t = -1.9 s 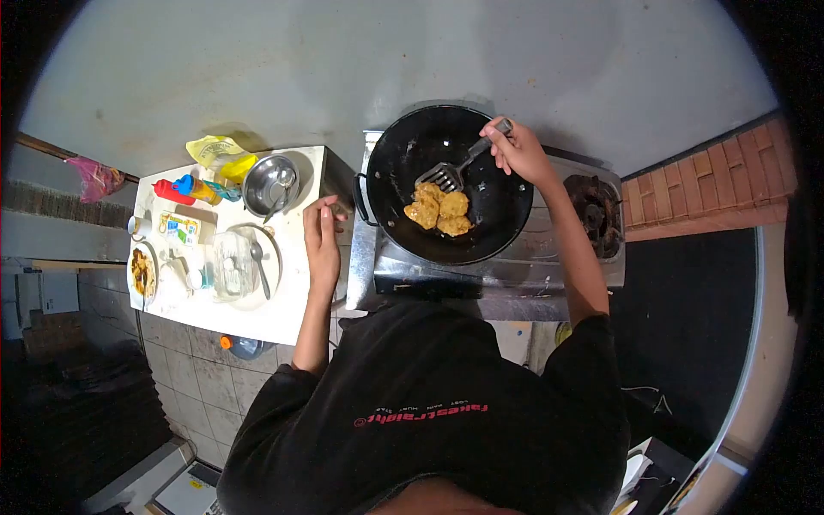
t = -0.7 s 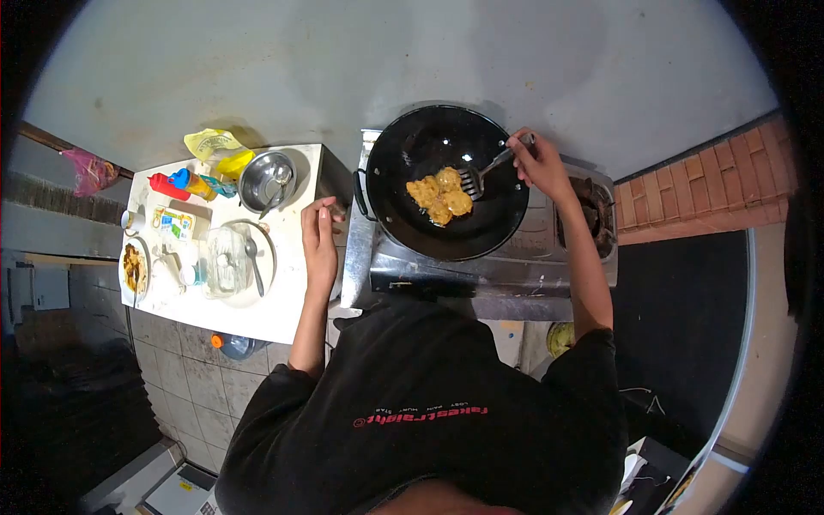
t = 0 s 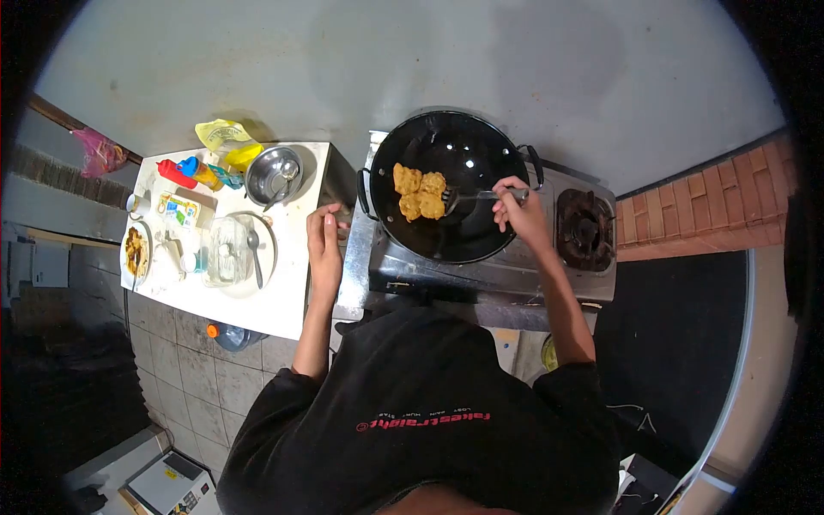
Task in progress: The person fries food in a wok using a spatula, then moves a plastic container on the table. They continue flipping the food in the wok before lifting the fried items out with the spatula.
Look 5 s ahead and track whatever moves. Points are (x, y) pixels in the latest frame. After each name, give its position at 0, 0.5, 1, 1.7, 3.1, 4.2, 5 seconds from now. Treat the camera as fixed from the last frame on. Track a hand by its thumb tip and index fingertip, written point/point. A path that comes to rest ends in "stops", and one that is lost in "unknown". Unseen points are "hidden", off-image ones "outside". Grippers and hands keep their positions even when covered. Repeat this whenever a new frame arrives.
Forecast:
metal slotted spatula: (478, 196) (467, 194) (460, 212) (458, 199) (452, 232) (447, 253) (450, 250)
bunch of golden fried fritters: (420, 192) (414, 179) (410, 181) (410, 169) (409, 202) (410, 211) (416, 216)
left hand: (330, 216)/(340, 208) (324, 219)/(334, 212) (316, 217)/(326, 210) (324, 214)/(336, 208) (331, 213)/(341, 207) (364, 176)/(379, 166) (388, 190)/(389, 189)
right hand: (500, 188)/(494, 192) (484, 192)/(477, 195) (474, 222)/(468, 220) (473, 211)/(466, 207) (463, 260)/(459, 254) (452, 288)/(452, 280) (460, 286)/(457, 281)

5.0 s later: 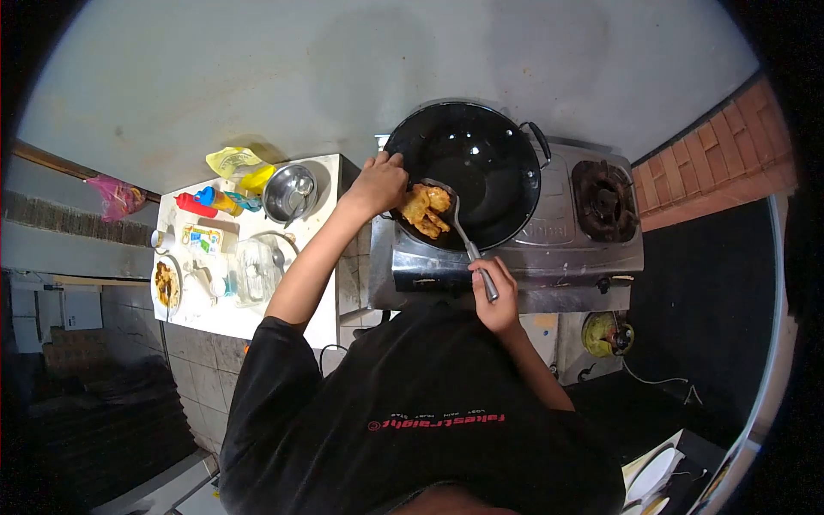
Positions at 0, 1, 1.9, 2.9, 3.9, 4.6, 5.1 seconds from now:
metal slotted spatula: (465, 237) (468, 239) (475, 247) (481, 247) stops
bunch of golden fried fritters: (426, 209) (421, 210) (428, 213) (438, 216) (432, 215) (439, 219) (442, 219)
left hand: (397, 188)/(398, 187) (357, 239)/(353, 255) (383, 241)/(380, 243) (413, 190)/(415, 186) (410, 183)/(416, 160) (426, 185)/(435, 163) (443, 138)/(451, 120)
right hand: (480, 273)/(476, 267) (486, 275)/(483, 269) (483, 281)/(489, 279) (497, 270)/(492, 264) (501, 267)/(494, 262) stops

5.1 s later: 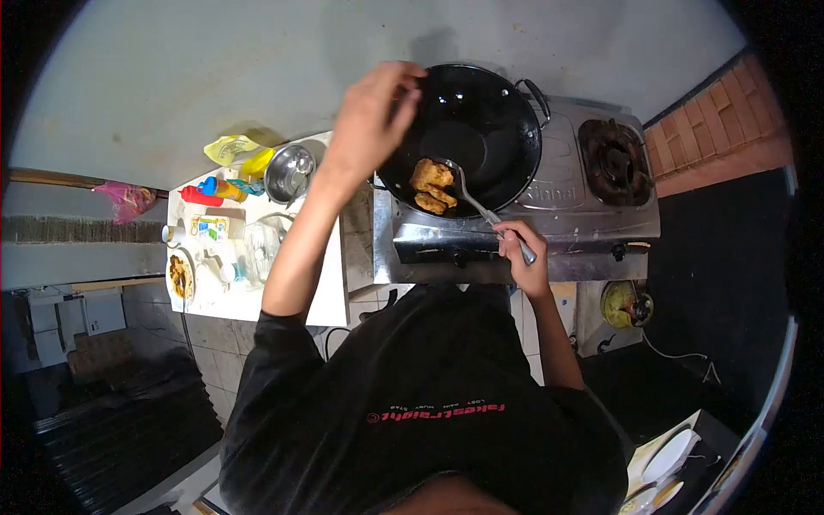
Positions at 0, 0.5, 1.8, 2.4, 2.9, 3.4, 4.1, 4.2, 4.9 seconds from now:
metal slotted spatula: (484, 211) (485, 212) (490, 211) (496, 203) (502, 205) (511, 204) stops
bunch of golden fried fritters: (434, 185) (432, 185) (436, 188) (438, 186) (448, 189) (455, 190) stops
left hand: (417, 98)/(422, 79) (422, 218)/(416, 201) (387, 235)/(385, 229) (379, 265)/(391, 260) (403, 258)/(412, 254) (400, 234)/(408, 233) (465, 262)/(450, 273) (466, 262)/(450, 271) (437, 251)/(426, 263)
right hand: (507, 231)/(498, 230) (508, 230)/(498, 229) (513, 229)/(504, 228) (519, 221)/(510, 221) (527, 224)/(518, 221) (536, 221)/(528, 219) stops

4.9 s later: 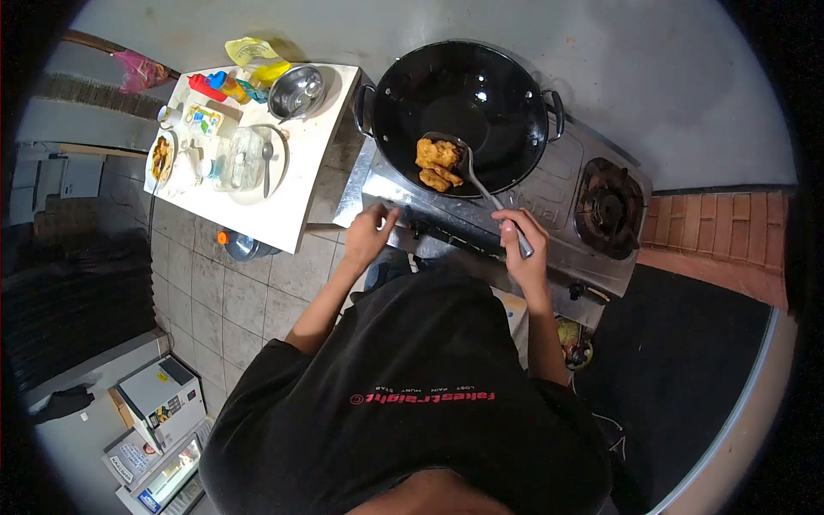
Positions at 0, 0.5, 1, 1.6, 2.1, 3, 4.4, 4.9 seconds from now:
left hand: (400, 213)/(386, 221) (362, 198)/(355, 210) (367, 198)/(360, 210) (387, 193)/(379, 198) (409, 154)/(408, 146) (417, 145)/(424, 136) (391, 196)/(385, 201) (385, 195)/(381, 201)

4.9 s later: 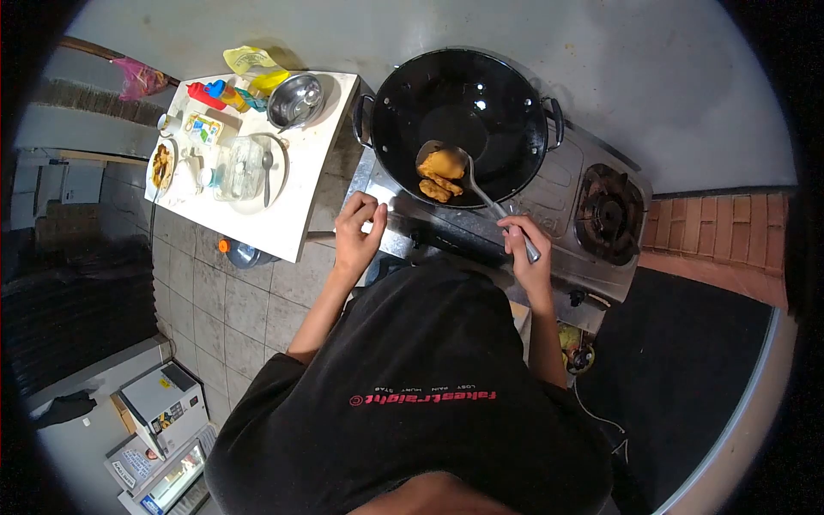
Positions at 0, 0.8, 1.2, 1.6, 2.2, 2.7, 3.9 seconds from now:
left hand: (384, 207)/(380, 213) (488, 223)/(495, 206) (496, 223)/(502, 206) (497, 224)/(501, 206) (437, 203)/(430, 189) (431, 206)/(426, 193) (434, 193)/(428, 184)

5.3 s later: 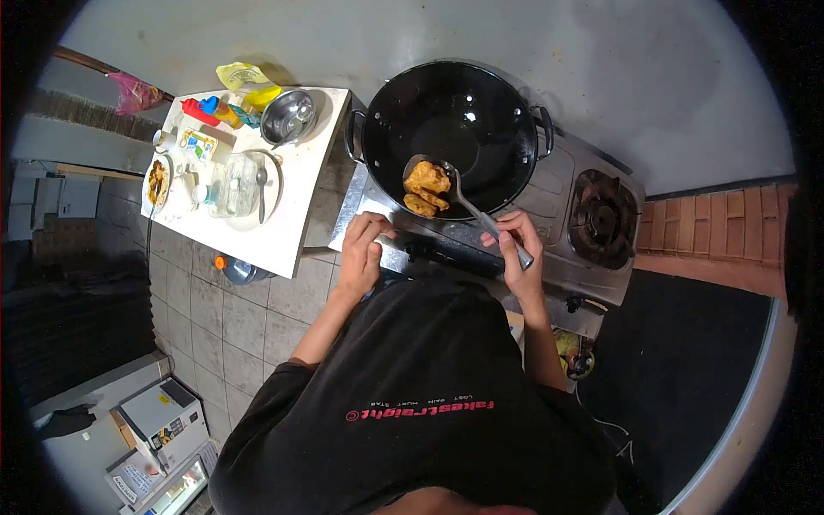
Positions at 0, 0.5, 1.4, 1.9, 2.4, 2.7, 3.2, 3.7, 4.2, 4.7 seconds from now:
metal slotted spatula: (479, 215) (472, 217) (475, 219) (477, 216) (477, 210) (475, 210) (467, 206) (469, 209) (475, 203) (479, 197)
left hand: (378, 244)/(390, 235) (370, 244)/(385, 239) (409, 245)/(411, 220) (427, 234)/(423, 201) (415, 243)/(412, 218) (407, 246)/(401, 232) (401, 243)/(398, 226) (408, 239)/(408, 217) (427, 224)/(420, 199) (418, 229)/(415, 206)
right hand: (503, 231)/(500, 231) (494, 230)/(491, 234) (498, 235)/(497, 238) (500, 229)/(499, 233) (500, 219)/(498, 224) (499, 219)/(498, 224) (489, 213)/(489, 219) (492, 218)/(491, 223) (503, 203)/(499, 210) (509, 193)/(502, 199)

